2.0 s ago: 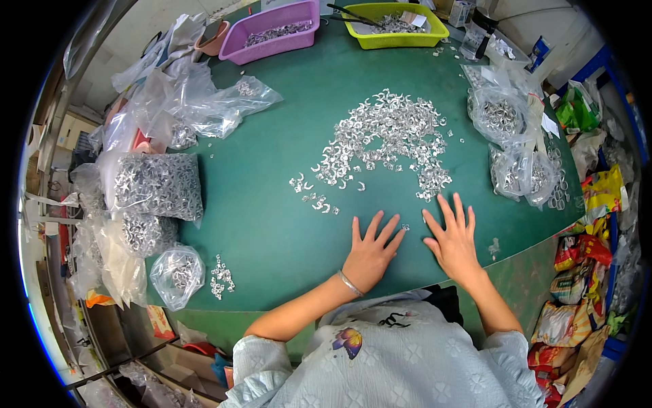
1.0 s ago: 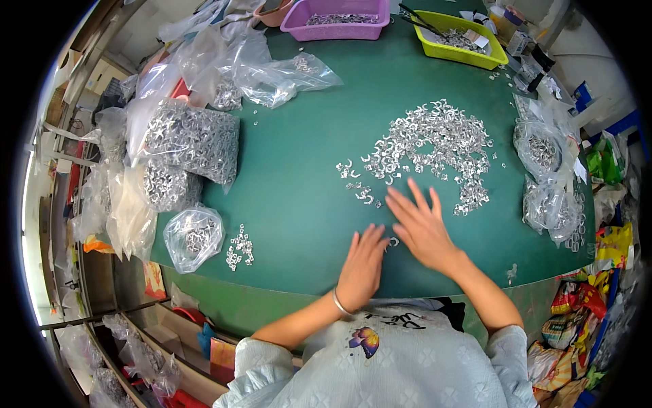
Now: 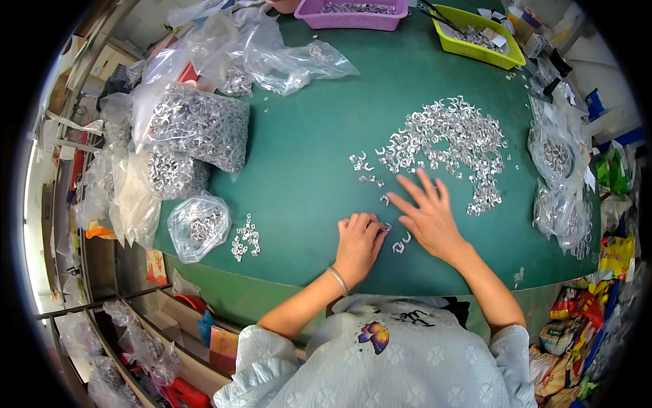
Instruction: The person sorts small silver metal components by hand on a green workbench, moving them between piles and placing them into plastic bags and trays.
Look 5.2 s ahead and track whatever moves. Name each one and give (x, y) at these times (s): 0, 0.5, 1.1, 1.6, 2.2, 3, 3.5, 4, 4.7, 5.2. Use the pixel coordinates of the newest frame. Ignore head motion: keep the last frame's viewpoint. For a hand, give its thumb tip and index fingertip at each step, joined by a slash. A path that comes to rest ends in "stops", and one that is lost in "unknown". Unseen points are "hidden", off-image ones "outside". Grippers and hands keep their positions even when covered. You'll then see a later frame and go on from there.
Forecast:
left hand: (382, 235)/(383, 227) (385, 250)/(393, 233) (358, 202)/(361, 191) (355, 178)/(357, 159) (342, 199)/(349, 179) (383, 247)/(411, 224) (376, 199)/(393, 173) (373, 212)/(397, 190) (362, 229)/(379, 209) (374, 215)/(390, 182)
right hand: (406, 216)/(401, 193) (414, 254)/(405, 228) (398, 207)/(395, 182) (377, 193)/(373, 168) (381, 188)/(375, 166) (431, 201)/(430, 176) (422, 200)/(422, 173) (411, 200)/(414, 171) (420, 214)/(424, 181) (420, 234)/(419, 201)

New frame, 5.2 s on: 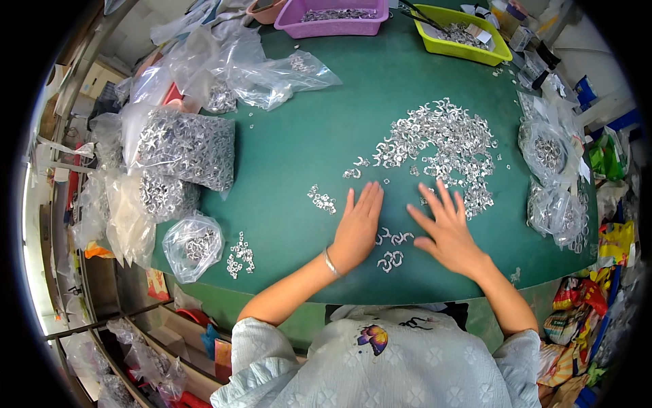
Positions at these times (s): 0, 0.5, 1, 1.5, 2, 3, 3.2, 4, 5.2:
left hand: (365, 225)/(380, 191) (357, 207)/(362, 178) (369, 248)/(381, 221) (372, 221)/(375, 193) (383, 252)/(397, 225) (403, 223)/(420, 202) (393, 243)/(415, 222) (422, 237)/(432, 218) (399, 195)/(409, 180)
right hand: (412, 242)/(409, 209) (415, 205)/(413, 179) (403, 239)/(398, 213) (406, 231)/(400, 204) (419, 253)/(414, 219) (437, 224)/(438, 198) (439, 230)/(438, 205) (459, 219)/(462, 207) (418, 259)/(423, 223)

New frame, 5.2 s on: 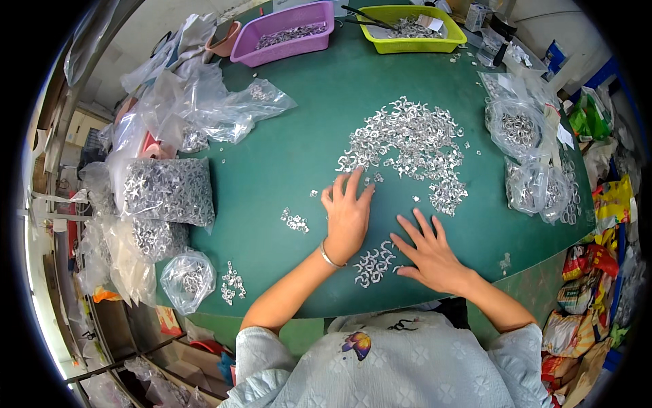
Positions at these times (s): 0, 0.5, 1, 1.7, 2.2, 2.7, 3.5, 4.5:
left hand: (369, 203)/(376, 187) (364, 207)/(371, 187) (371, 229)/(385, 213) (358, 209)/(359, 184) (337, 212)/(332, 186) (338, 204)/(333, 180) (352, 227)/(359, 202) (365, 247)/(385, 223)
right hand: (399, 262)/(398, 226) (401, 248)/(399, 215) (407, 240)/(399, 219) (379, 200)/(372, 175) (379, 195)/(376, 168) (379, 204)/(375, 176) (385, 247)/(377, 217) (414, 233)/(407, 208)

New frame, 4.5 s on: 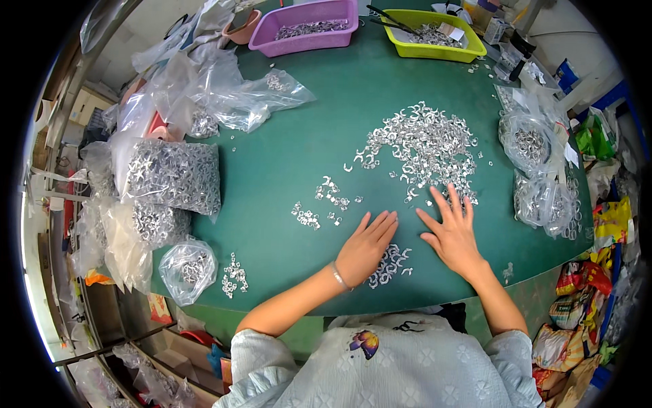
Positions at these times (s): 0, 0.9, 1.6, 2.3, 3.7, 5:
left hand: (373, 247)/(396, 225) (375, 225)/(395, 200) (381, 256)/(398, 236) (345, 188)/(345, 166) (351, 196)/(359, 169) (373, 265)/(397, 242)
right hand: (423, 237)/(419, 213) (415, 254)/(416, 222) (423, 243)/(420, 216) (403, 206)/(408, 178) (394, 245)/(388, 210) (404, 212)/(410, 187)

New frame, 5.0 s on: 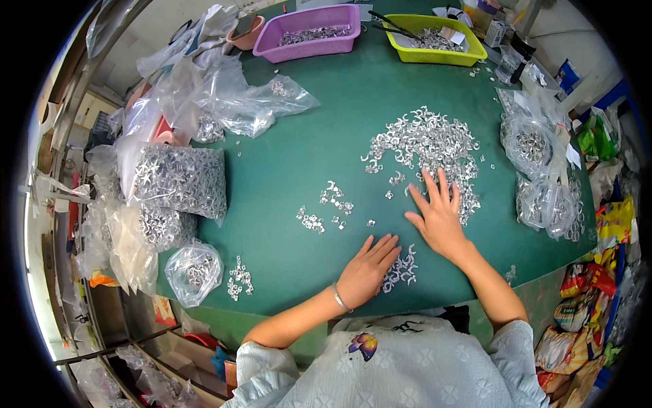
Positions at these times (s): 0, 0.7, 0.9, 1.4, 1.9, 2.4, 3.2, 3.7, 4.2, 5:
bunch of small silver metal pieces: (468, 204) (468, 204) (468, 204) (468, 204) (468, 204) (468, 204) (417, 204) (404, 198) (402, 199) (395, 195)
left hand: (376, 269)/(399, 246) (388, 264)/(408, 242) (388, 268)/(409, 250) (391, 268)/(410, 251) (385, 259)/(399, 240) (390, 267)/(400, 239) (392, 253)/(408, 231) (385, 229)/(395, 209) (372, 222)/(386, 197) (384, 206)/(386, 191)
right hand: (406, 216)/(412, 191) (407, 201)/(406, 180) (413, 194)/(414, 176) (408, 173)/(410, 168) (416, 229)/(417, 222) (418, 261)/(418, 236) (426, 217)/(422, 201) (432, 211)/(418, 193) (455, 259)/(439, 241) (394, 241)/(390, 221)

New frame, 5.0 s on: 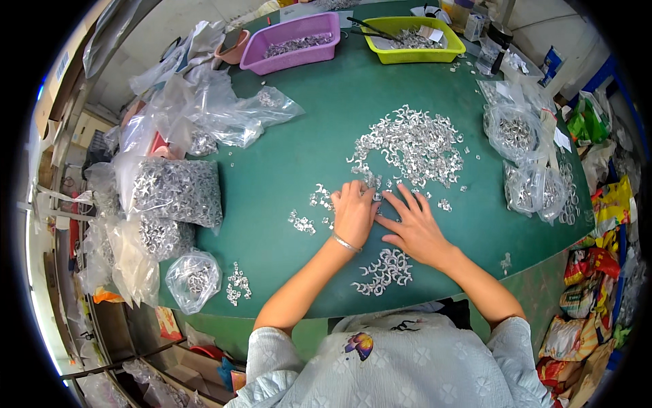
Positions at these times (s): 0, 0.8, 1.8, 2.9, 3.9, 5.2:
bunch of small silver metal pieces: (375, 190) (373, 184) (374, 183) (344, 194) (338, 195) (337, 199)
bunch of silver crescent pieces: (385, 271) (385, 271) (385, 271) (385, 271) (385, 271) (375, 285)
left hand: (373, 205)/(374, 191) (367, 226)/(367, 206) (384, 270)/(388, 245) (369, 240)/(370, 214) (383, 231)/(374, 201) (367, 307)/(381, 305)
right hand: (385, 238)/(379, 219) (390, 225)/(383, 202) (371, 222)/(371, 190) (416, 253)/(423, 224) (437, 209)/(440, 190) (391, 278)/(377, 251)

